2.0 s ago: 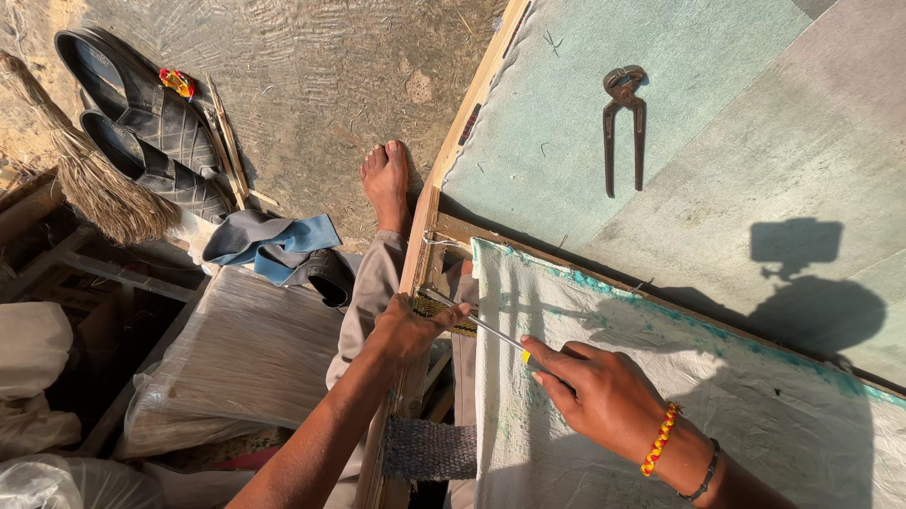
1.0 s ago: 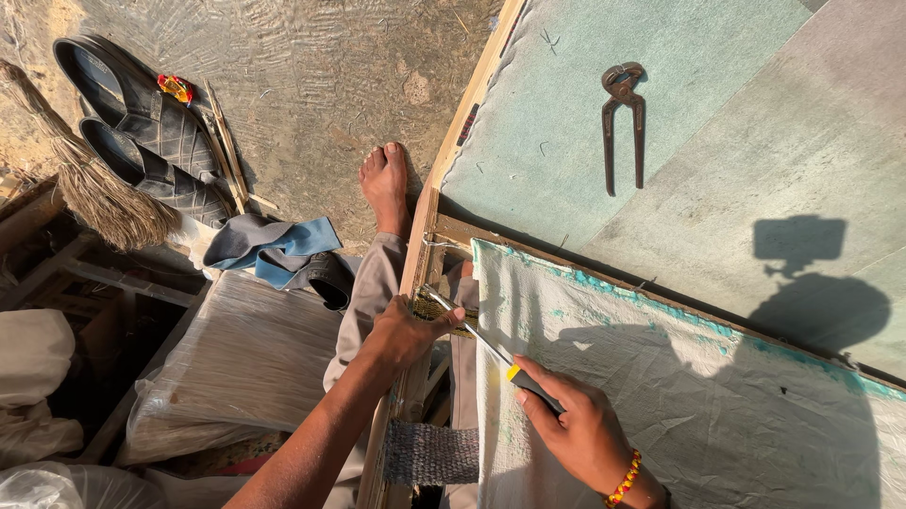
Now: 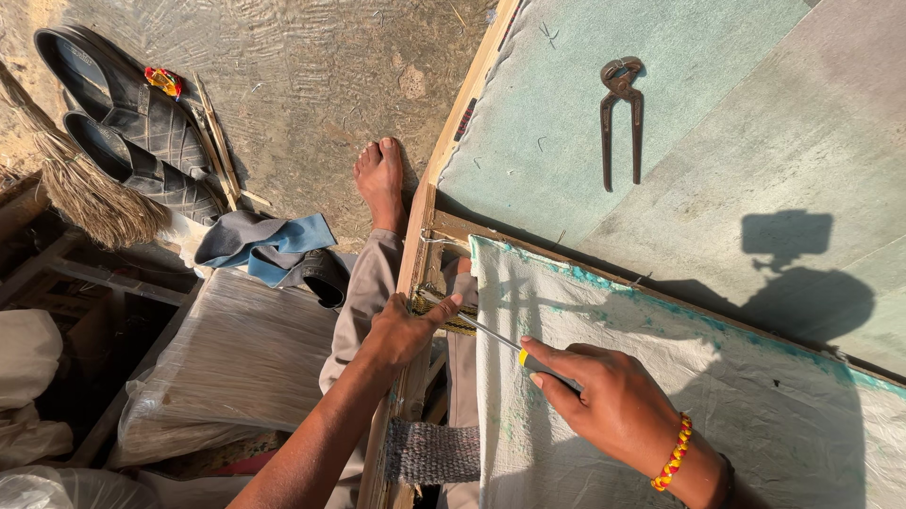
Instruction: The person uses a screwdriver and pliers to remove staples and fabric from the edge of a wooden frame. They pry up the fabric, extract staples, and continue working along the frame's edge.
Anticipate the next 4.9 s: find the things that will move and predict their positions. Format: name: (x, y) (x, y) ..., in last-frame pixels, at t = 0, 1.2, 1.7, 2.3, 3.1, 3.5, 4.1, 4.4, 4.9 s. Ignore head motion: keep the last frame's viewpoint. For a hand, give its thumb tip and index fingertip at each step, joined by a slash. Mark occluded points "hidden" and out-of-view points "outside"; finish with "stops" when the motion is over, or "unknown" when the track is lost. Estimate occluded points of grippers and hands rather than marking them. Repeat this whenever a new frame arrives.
screwdriver with yellow and black handle: (514, 349) (501, 368) (509, 378) (516, 361) (509, 375) (514, 388) (520, 377) (521, 372) (513, 403)
left hand: (458, 299)/(409, 309) (456, 301)/(413, 315) (464, 323)/(421, 308) (468, 319)/(404, 301) (468, 328)/(393, 297) (464, 338)/(403, 299) (464, 329)/(392, 304) (460, 329)/(399, 306) (460, 340)/(398, 304)
right hand: (538, 382)/(522, 340) (528, 389)/(506, 368) (531, 413)/(522, 367) (542, 395)/(526, 356) (529, 411)/(525, 369) (536, 421)/(530, 382) (542, 413)/(525, 360) (554, 409)/(529, 362) (530, 439)/(527, 396)

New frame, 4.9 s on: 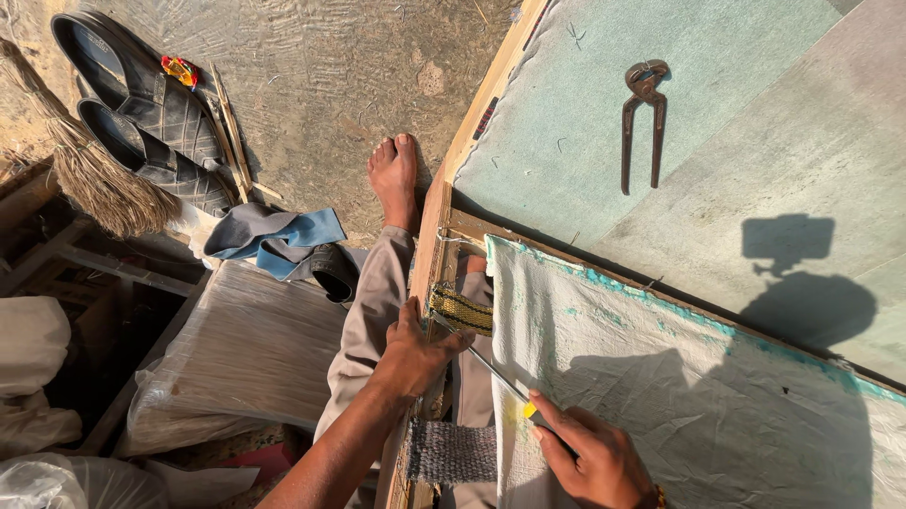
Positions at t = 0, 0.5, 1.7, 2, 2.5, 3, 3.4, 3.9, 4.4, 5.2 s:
screwdriver with yellow and black handle: (521, 400) (526, 392) (510, 381) (521, 369) (528, 368) (530, 357) (515, 383) (512, 373) (537, 385) (538, 375)
left hand: (471, 337)/(406, 300) (470, 332)/(416, 302) (467, 329)/(408, 298) (471, 326)/(408, 296) (473, 332)/(433, 310) (474, 324)/(408, 305) (448, 360)/(447, 312) (463, 326)/(414, 311) (438, 364)/(473, 331) (473, 361)/(478, 345)
right hand: (538, 436)/(534, 393) (546, 422)/(540, 381) (531, 411)/(516, 389) (536, 408)/(530, 366) (550, 405)/(533, 354) (558, 395)/(534, 347) (530, 411)/(527, 370) (534, 401)/(514, 378) (557, 424)/(542, 369) (566, 413)/(543, 364)

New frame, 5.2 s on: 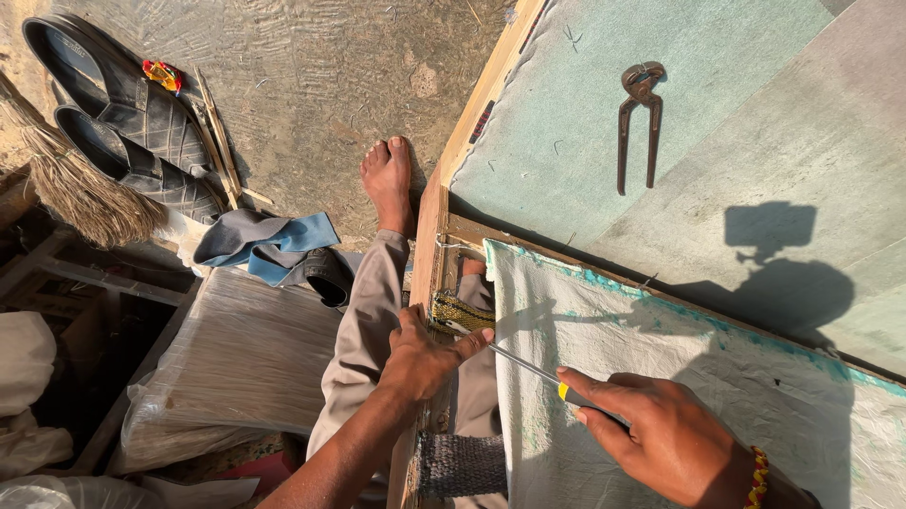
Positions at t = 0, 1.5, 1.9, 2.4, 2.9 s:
screwdriver with yellow and black handle: (552, 382) (539, 405) (543, 411) (527, 414) (575, 492)
left hand: (483, 367)/(486, 350) (491, 351)/(407, 310) (488, 355)/(404, 312) (479, 347)/(415, 309) (412, 398)/(391, 387)
right hand: (581, 419)/(556, 370) (565, 442)/(553, 391) (568, 444)/(554, 394) (558, 426)/(534, 417) outside/(591, 478)

